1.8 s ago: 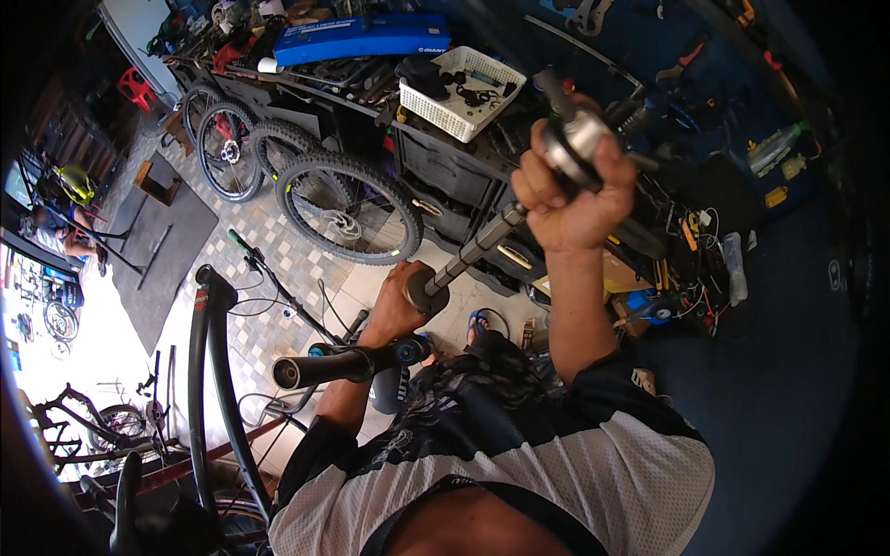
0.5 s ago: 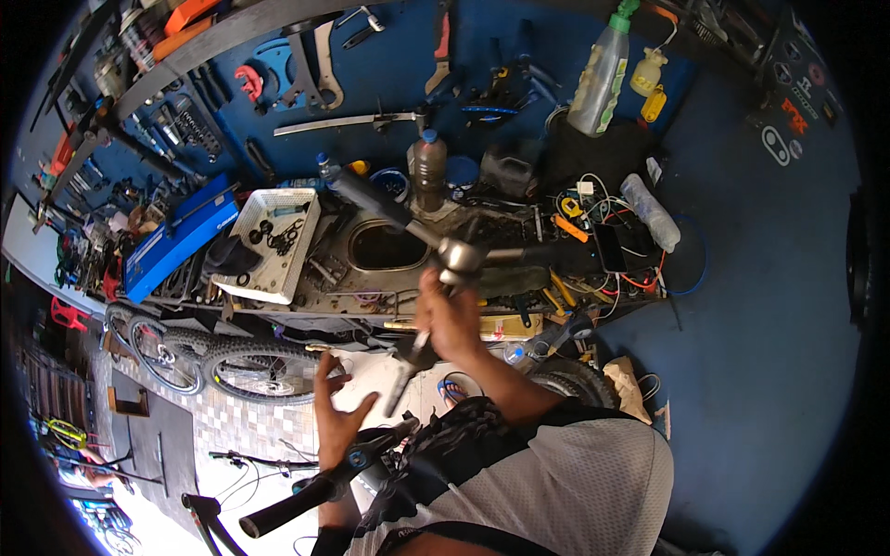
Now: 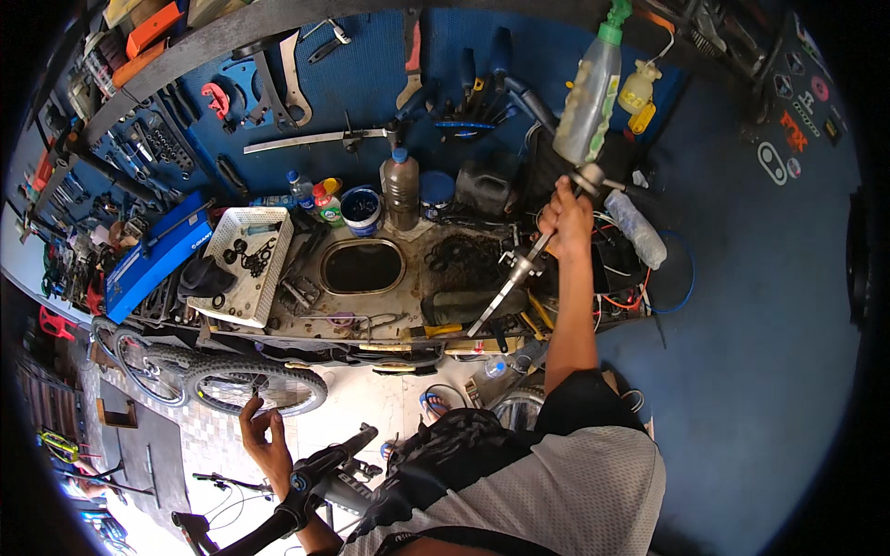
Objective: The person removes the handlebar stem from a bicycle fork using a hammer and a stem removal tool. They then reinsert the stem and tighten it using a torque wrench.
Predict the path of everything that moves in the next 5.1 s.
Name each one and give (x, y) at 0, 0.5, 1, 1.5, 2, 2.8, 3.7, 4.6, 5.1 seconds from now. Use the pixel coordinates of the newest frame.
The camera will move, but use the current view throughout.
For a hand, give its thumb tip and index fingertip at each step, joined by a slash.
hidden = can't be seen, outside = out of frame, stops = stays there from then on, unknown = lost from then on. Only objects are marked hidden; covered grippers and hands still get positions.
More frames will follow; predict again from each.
long steel T-handle headset tool: (545, 239) (569, 156) (542, 118) (538, 122) (528, 148) stops
black suspension fork: (309, 489) (317, 501) (323, 494) (318, 493) (290, 530) outside (257, 523) (229, 448) (251, 439)
left hand: (275, 415)/(254, 399) (273, 436)/(259, 425) (278, 431)/(265, 420) (270, 430)/(258, 420) (225, 472)/(214, 470) (210, 532)/(213, 525) (223, 474)/(228, 465) (243, 444)/(228, 440) (268, 443)/(256, 438)
right hand: (561, 175)/(559, 195) (571, 96)/(564, 94) (530, 62)/(536, 74) (539, 75)/(539, 71) (578, 122)/(582, 112) (208, 380)/(198, 363) (260, 526)/(243, 512) (342, 233)/(356, 198) (369, 239)/(384, 202)

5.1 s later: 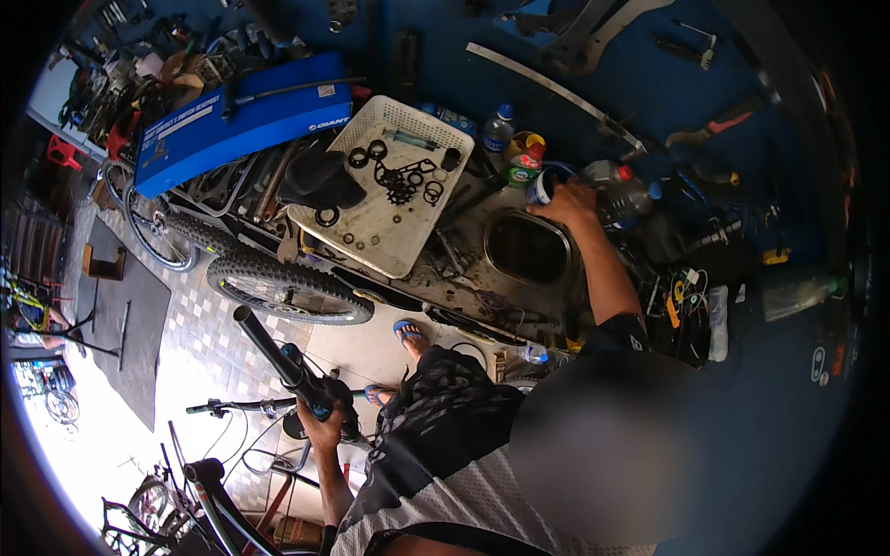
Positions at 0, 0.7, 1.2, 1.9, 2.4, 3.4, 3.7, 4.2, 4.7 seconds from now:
black suspension fork: (314, 392) (317, 432) (318, 475) (320, 493) (331, 525) (354, 543) (355, 541) (322, 529) (309, 506)
left hand: (338, 403)/(319, 390) (354, 443)/(332, 432) (353, 484)/(328, 470) (357, 503)/(333, 488) (367, 539)/(344, 521) outside/(366, 540) outside/(367, 540) (360, 545)/(334, 527) (344, 513)/(319, 501)
right hand: (530, 213)/(555, 180) (366, 398)/(325, 400) (326, 470)/(299, 483) (324, 494)/(301, 502) (317, 479)/(291, 493) (314, 525)/(329, 554) (314, 518)/(328, 545) (326, 492)/(300, 497) (341, 515)/(298, 499)

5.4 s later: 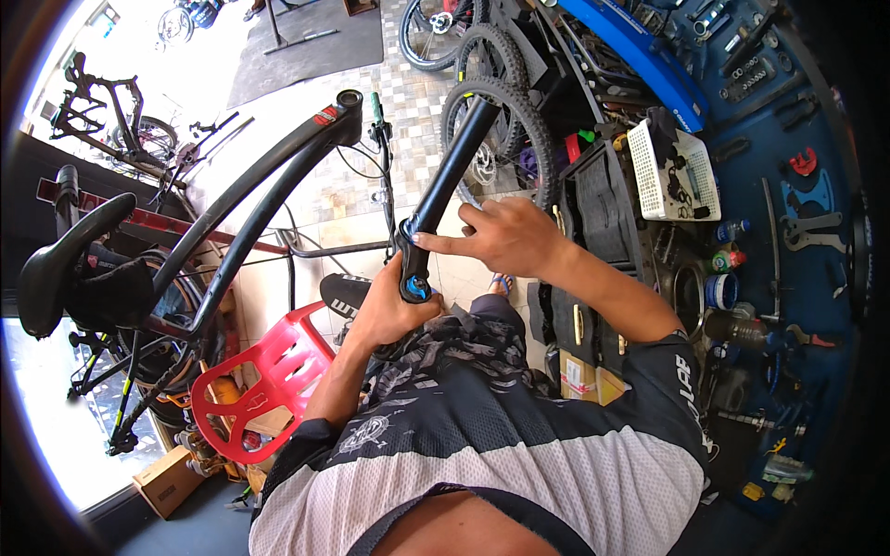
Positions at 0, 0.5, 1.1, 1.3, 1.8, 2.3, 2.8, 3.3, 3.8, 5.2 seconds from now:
black suspension fork: (413, 257) (418, 256) (416, 257) (412, 264) (406, 260) (408, 255) (356, 302) (338, 310) (345, 307) (386, 272)
left hand: (437, 299)/(420, 272) (440, 301)/(427, 273) (437, 301)/(427, 271) (430, 310)/(422, 277) (428, 306)/(418, 275) (430, 303)/(418, 271) (388, 340)/(371, 315) (372, 344)/(352, 326) (379, 342)/(360, 321) (400, 304)/(391, 280)
right hand: (470, 238)/(424, 237) (454, 260)/(439, 219) (462, 265)/(420, 237) (473, 263)/(428, 253) (468, 275)/(433, 237) (472, 243)/(451, 200) (335, 138)/(355, 95) (352, 137)/(359, 101) (365, 129)/(366, 94) (425, 181)/(438, 152)

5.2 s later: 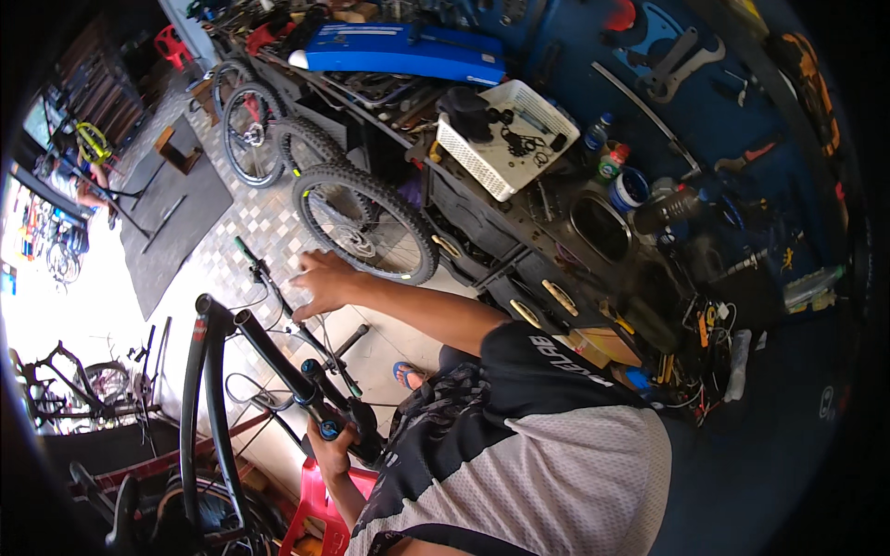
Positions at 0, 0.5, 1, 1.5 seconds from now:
black suspension fork: (323, 407) (322, 350) (327, 395) (324, 426)
dark rag: (467, 114) (455, 107) (474, 118) (382, 128)
left hand: (349, 424)/(331, 409) (352, 366)/(333, 356) (325, 409)/(329, 390) (291, 465)/(320, 418)
right hand: (299, 320)/(296, 284) (457, 116)/(450, 94) (473, 111)/(475, 106) (383, 137)/(384, 111)

